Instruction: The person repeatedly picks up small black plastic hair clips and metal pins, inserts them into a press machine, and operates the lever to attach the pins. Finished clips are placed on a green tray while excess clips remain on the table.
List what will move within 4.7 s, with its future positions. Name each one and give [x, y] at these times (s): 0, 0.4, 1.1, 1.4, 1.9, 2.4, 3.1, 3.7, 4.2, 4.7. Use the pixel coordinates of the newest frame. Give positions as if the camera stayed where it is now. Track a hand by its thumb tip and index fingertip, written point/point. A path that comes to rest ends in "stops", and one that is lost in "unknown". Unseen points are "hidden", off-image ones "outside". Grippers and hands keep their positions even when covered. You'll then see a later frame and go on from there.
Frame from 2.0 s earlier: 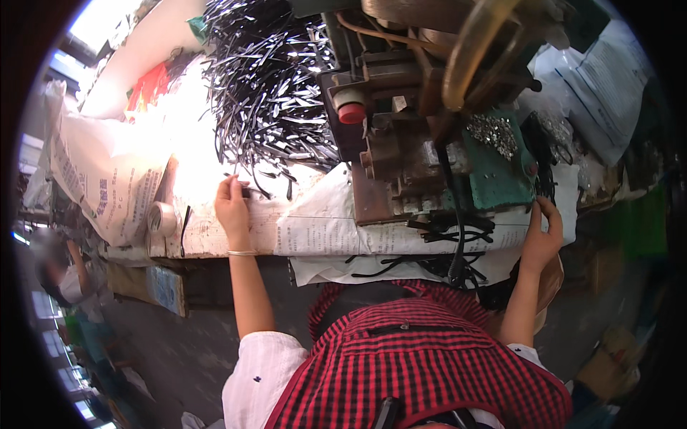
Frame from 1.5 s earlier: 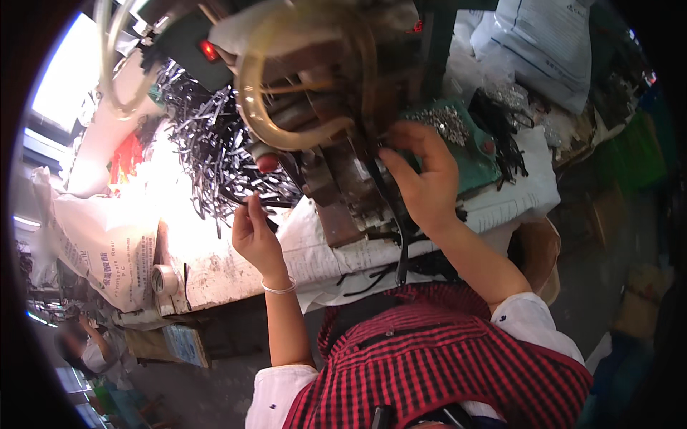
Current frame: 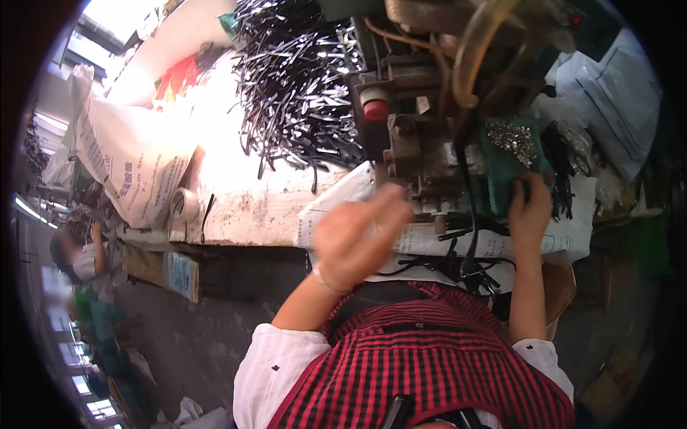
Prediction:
black plastic eyeglass temple arm: hidden hidden [294, 139] [311, 163] [463, 202] [468, 208] [469, 206] [469, 206] [469, 206] hidden
black plastic eyeglass temple arm: hidden hidden hidden hidden hidden hidden hidden [281, 123] [307, 154] [466, 201]
left hand: [387, 200]/[389, 189] [294, 152]/[296, 148] [296, 137]/[296, 131] [320, 156]/[319, 146] [455, 224]/[457, 210] [465, 208]/[471, 200] [295, 140]/[289, 143] [291, 113]/[293, 122] [320, 135]/[318, 128] [466, 204]/[469, 202]
right hand: [520, 182]/[522, 177] [529, 162]/[526, 150] [533, 183]/[533, 173] [465, 144]/[477, 125] [471, 170]/[485, 117] [514, 184]/[519, 177] [520, 167]/[520, 158] [523, 177]/[523, 166] [460, 143]/[486, 107] [524, 146]/[536, 118]

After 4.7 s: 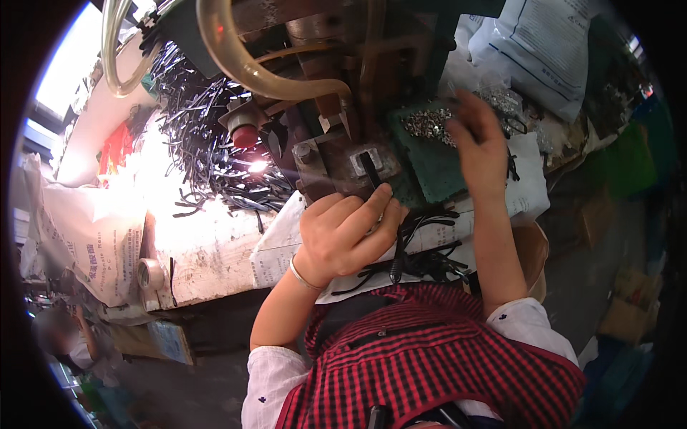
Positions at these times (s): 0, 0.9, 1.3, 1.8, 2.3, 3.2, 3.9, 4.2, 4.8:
black plastic eyeglass temple arm: hidden hidden hidden hidden [219, 184] [364, 233] [391, 223] [392, 213] [387, 211]
left hand: [392, 207]/[391, 205] [241, 208]/[227, 195] [287, 176]/[278, 165] [239, 194]/[244, 188] [223, 178]/[222, 178] [331, 210]/[361, 209] [373, 203]/[400, 226] [377, 188]/[403, 208] [336, 224]/[334, 210]
right hand: [443, 131]/[449, 100] [446, 136]/[444, 129] [472, 152]/[470, 143] [386, 141]/[391, 122] [364, 162]/[380, 116] [373, 172]/[373, 114] [413, 143]/[402, 114] [464, 143]/[457, 128] [435, 149]/[436, 145]

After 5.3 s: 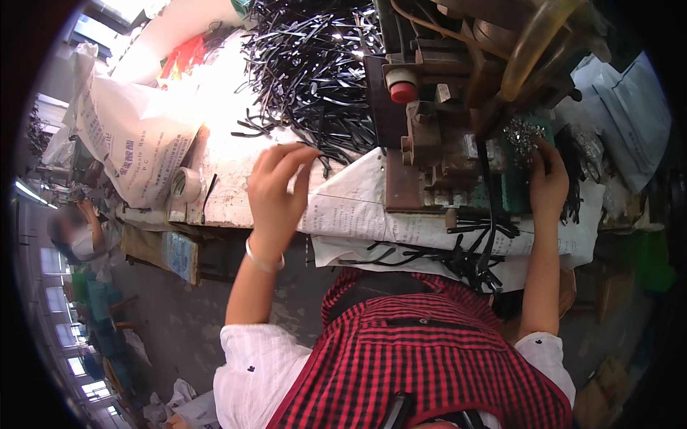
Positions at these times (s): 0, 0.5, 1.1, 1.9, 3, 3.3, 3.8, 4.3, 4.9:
black plastic eyeglass temple arm: [251, 134] [242, 130] [273, 125] [488, 200] [485, 207] [485, 207] hidden hidden hidden
black plastic eyeglass temple arm: hidden hidden hidden hidden [274, 119] [291, 115] [349, 86] [487, 203] [486, 207]
left hand: [313, 171]/[321, 157] [232, 124]/[233, 120] [290, 122]/[287, 108] [474, 201]/[489, 196] [272, 120]/[270, 122] [297, 111]/[297, 107] [356, 82]/[352, 69] [477, 187]/[487, 188] [443, 256]/[446, 208]
right hand: [534, 152]/[535, 141] [556, 199]/[557, 189] [480, 139]/[501, 107] [534, 186]/[539, 183] [547, 182]/[549, 173] [518, 153]/[519, 142] [473, 141]/[500, 99] [546, 168]/[552, 142] [525, 185]/[529, 184]

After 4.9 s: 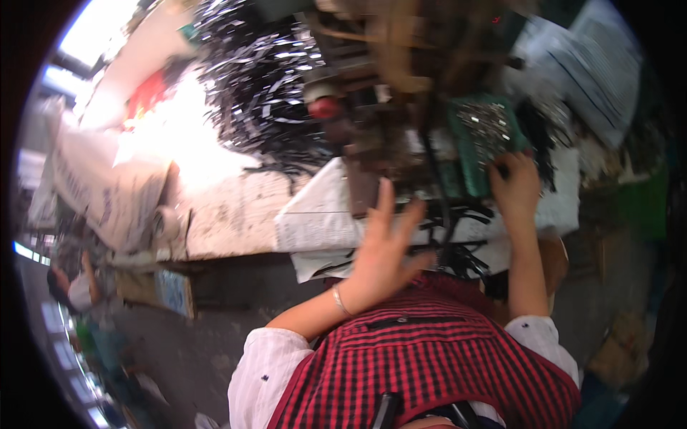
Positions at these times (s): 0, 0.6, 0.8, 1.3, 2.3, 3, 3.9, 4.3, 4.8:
black plastic eyeglass temple arm: hidden hidden [283, 148] [284, 148] [437, 191] [443, 197] [443, 197] hidden hidden
black plastic eyeglass temple arm: hidden hidden hidden hidden hidden hidden [267, 160] [421, 193] [426, 194]
left hand: [419, 251]/[412, 204] [264, 167]/[268, 160] [272, 157]/[272, 151] [295, 145]/[296, 144] [438, 199]/[442, 186] [293, 143]/[289, 139] [285, 149]/[287, 143] [432, 198]/[438, 195] [433, 197]/[443, 190]
right hand: [494, 167]/[498, 165] [499, 152]/[502, 146] [521, 180]/[524, 174] [431, 131]/[447, 103] [499, 163]/[503, 159] [484, 140]/[484, 132] [428, 133]/[447, 98] [458, 143]/[467, 91] [488, 174]/[491, 169]

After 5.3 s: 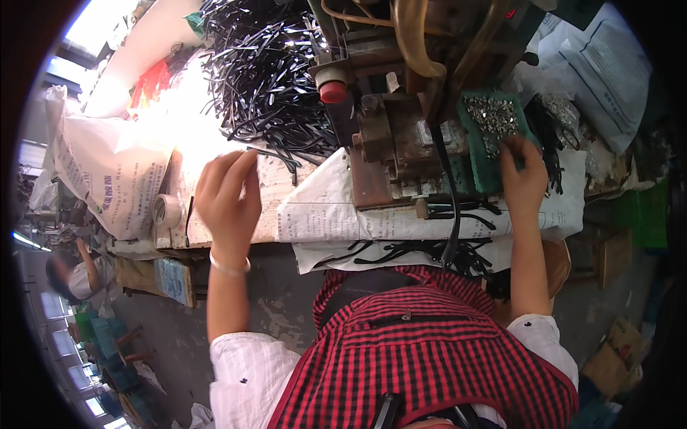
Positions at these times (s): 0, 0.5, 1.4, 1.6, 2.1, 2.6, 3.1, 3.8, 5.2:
black plastic eyeglass temple arm: hidden hidden [416, 198] [433, 194] [431, 191] [453, 194] [453, 194] hidden hidden
black plastic eyeglass temple arm: hidden hidden hidden hidden hidden hidden [263, 158] [311, 157] [453, 193]
left hand: [251, 165]/[253, 156] [272, 154]/[271, 148] [430, 222]/[427, 207] [455, 207]/[456, 197] [438, 218]/[446, 206] [267, 143]/[270, 138] [262, 160]/[262, 155] [309, 155]/[304, 136] [289, 222]/[284, 217]
right hand: [504, 148]/[507, 142] [542, 191]/[544, 183] [447, 155]/[464, 86] [509, 126]/[523, 92] [495, 160]/[499, 154] [505, 138]/[502, 125] [542, 197]/[543, 188] [434, 125]/[454, 86] [508, 158]/[512, 152]

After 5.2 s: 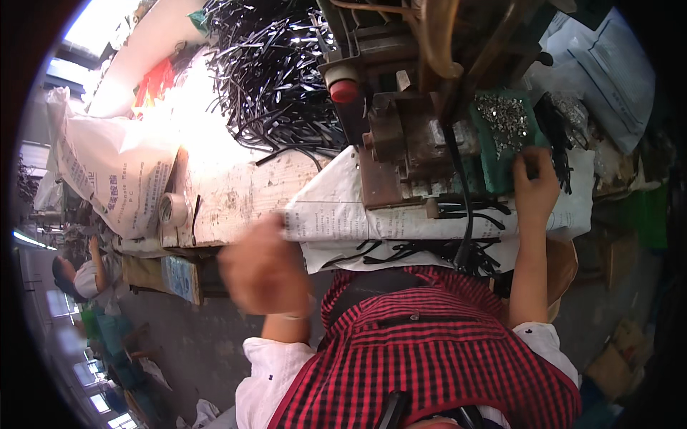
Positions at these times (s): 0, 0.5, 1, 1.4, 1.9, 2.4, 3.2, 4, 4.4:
black plastic eyeglass temple arm: hidden [262, 155] [283, 128] [292, 156] [462, 184] [460, 187] [461, 195] [461, 195] hidden
black plastic eyeglass temple arm: hidden hidden hidden hidden hidden hidden hidden [284, 137] [447, 192]
left hand: [297, 224]/[292, 220] [266, 169]/[266, 168] [289, 128]/[286, 129] [316, 141]/[312, 135] [461, 184]/[460, 182] [446, 199]/[457, 187] [267, 135]/[270, 130] [300, 144]/[296, 133] [448, 198]/[446, 190]
right hand: [516, 156]/[521, 150] [533, 165]/[534, 156] [488, 137]/[488, 122] [448, 120]/[467, 88] [512, 113]/[522, 79] [500, 157]/[505, 153] [522, 149]/[523, 139] [449, 125]/[465, 95] [460, 151]/[469, 89]

